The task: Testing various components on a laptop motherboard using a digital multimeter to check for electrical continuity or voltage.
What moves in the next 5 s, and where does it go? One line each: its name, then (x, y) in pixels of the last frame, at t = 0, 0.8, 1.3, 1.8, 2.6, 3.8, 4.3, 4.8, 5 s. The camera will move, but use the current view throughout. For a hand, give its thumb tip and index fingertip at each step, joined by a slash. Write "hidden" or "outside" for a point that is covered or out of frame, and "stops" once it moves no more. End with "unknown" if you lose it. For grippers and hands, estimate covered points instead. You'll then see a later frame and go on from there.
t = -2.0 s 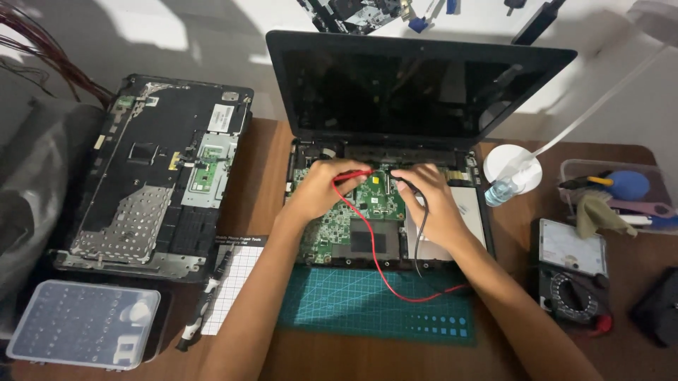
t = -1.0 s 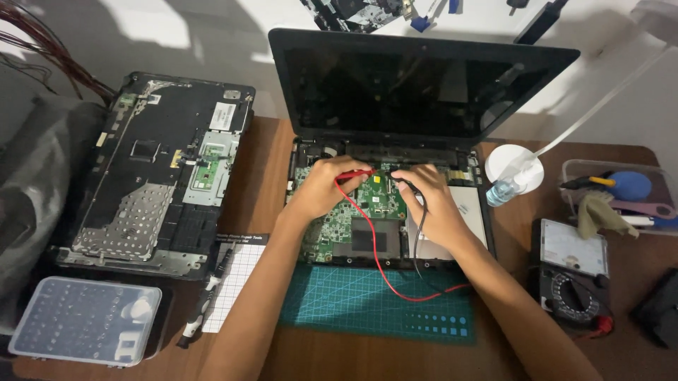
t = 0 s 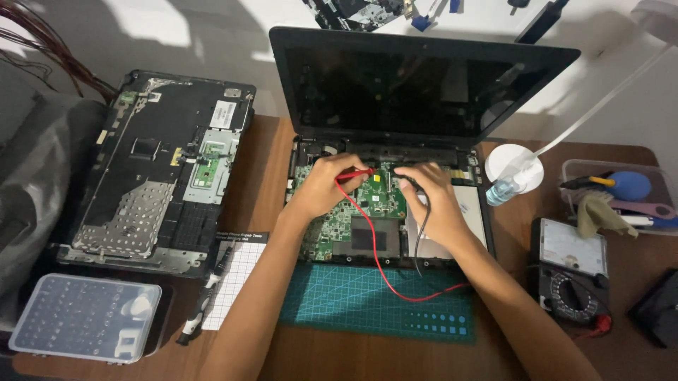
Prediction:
red multimeter probe: (356, 174) (361, 174) (361, 173) (361, 173) (362, 177) (362, 178) (366, 187) stops
black multimeter probe: (408, 180) (413, 180) (413, 181) (412, 180) (413, 180) (424, 187) (425, 191) stops
left hand: (366, 178)/(369, 176) (373, 176)/(377, 169) (374, 177)/(378, 168) (374, 177)/(378, 168) (375, 181)/(378, 174) (374, 183)/(375, 178) (379, 191)/(382, 187) stops
right hand: (403, 182)/(394, 175) (408, 179)/(399, 175) (409, 180)/(399, 175) (408, 179)/(398, 174) (409, 179)/(399, 175) (420, 181)/(411, 188) stops

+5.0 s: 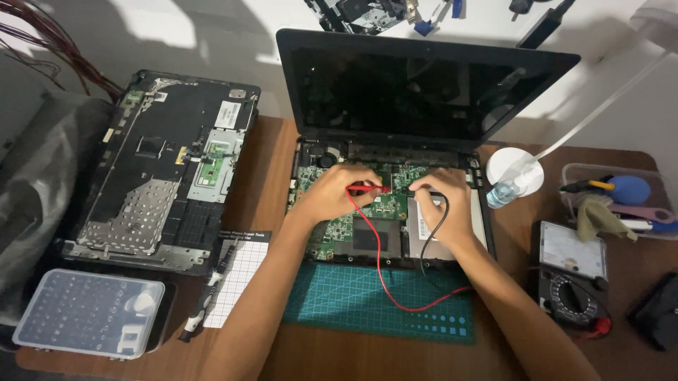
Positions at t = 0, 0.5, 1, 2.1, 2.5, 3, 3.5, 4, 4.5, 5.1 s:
left hand: (382, 190)/(383, 189) (381, 192)/(385, 189) (381, 192)/(385, 189) (381, 199)/(382, 196) (381, 200)/(388, 196) (381, 200)/(386, 197) (382, 199)/(386, 196) (385, 204)/(384, 197) stops

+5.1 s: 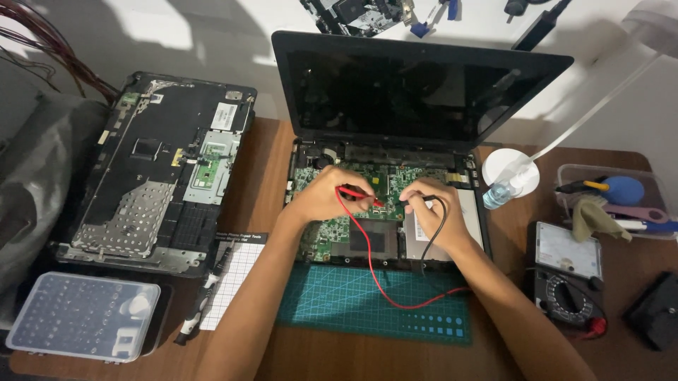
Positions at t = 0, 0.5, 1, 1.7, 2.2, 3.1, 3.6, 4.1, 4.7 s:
red multimeter probe: (359, 196) (357, 193) (358, 194) (359, 191) (361, 193) (360, 190) (365, 182) (375, 177) (379, 182)
black multimeter probe: (417, 200) (417, 198) (416, 197) (423, 195) (420, 196) (433, 183) stops
left hand: (384, 209)/(378, 204) (382, 205)/(376, 201) (381, 203)/(375, 202) (382, 197)/(379, 192) (379, 198)/(382, 195) (380, 197)/(379, 193) (381, 188)/(383, 183) (392, 182)/(391, 178) (396, 188)/(396, 183)
right hand: (414, 190)/(400, 200) (411, 190)/(399, 200) (411, 189)/(398, 200) (417, 187)/(406, 193) (413, 188)/(403, 195) (428, 176)/(415, 178) (429, 179)/(417, 184) stops

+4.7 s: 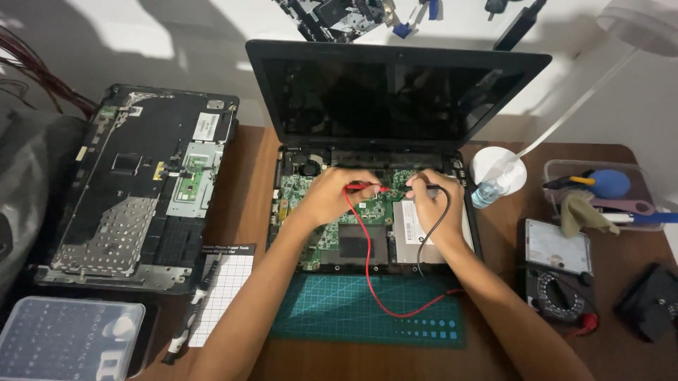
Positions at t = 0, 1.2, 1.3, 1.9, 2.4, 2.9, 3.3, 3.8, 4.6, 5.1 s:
red multimeter probe: (366, 187) (363, 189) (362, 189) (362, 189) (363, 190) (359, 188) (325, 181) (321, 186) (326, 181) (325, 181)
black multimeter probe: (421, 188) (420, 188) (419, 188) (419, 188) (418, 189) (409, 187) (395, 190) (383, 196) stops
left hand: (383, 193)/(383, 188) (382, 190)/(382, 186) (380, 191)/(381, 186) (379, 193)/(381, 187) (379, 194)/(382, 186) (376, 192)/(381, 185) (342, 189)/(342, 178) (337, 190)/(339, 181) (342, 185)/(345, 182) (341, 183)/(343, 181)
right hand: (417, 182)/(405, 188) (415, 183)/(403, 188) (414, 183)/(403, 187) (419, 181)/(404, 187) (416, 180)/(401, 187) (405, 182)/(395, 183) (385, 186)/(380, 189) (378, 196)/(363, 188) stops

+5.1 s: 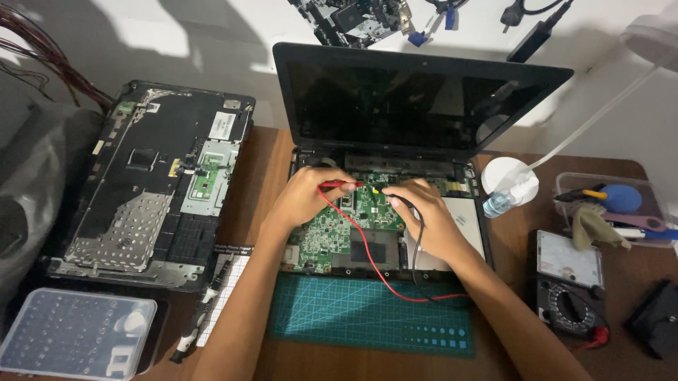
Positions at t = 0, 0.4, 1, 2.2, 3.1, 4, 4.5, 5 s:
left hand: (357, 187)/(358, 185) (356, 188)/(362, 185) (355, 188)/(361, 186) (356, 189)/(360, 186) (353, 196)/(353, 191) (352, 193)/(351, 189) (354, 204)/(356, 193) (359, 197)/(363, 189)

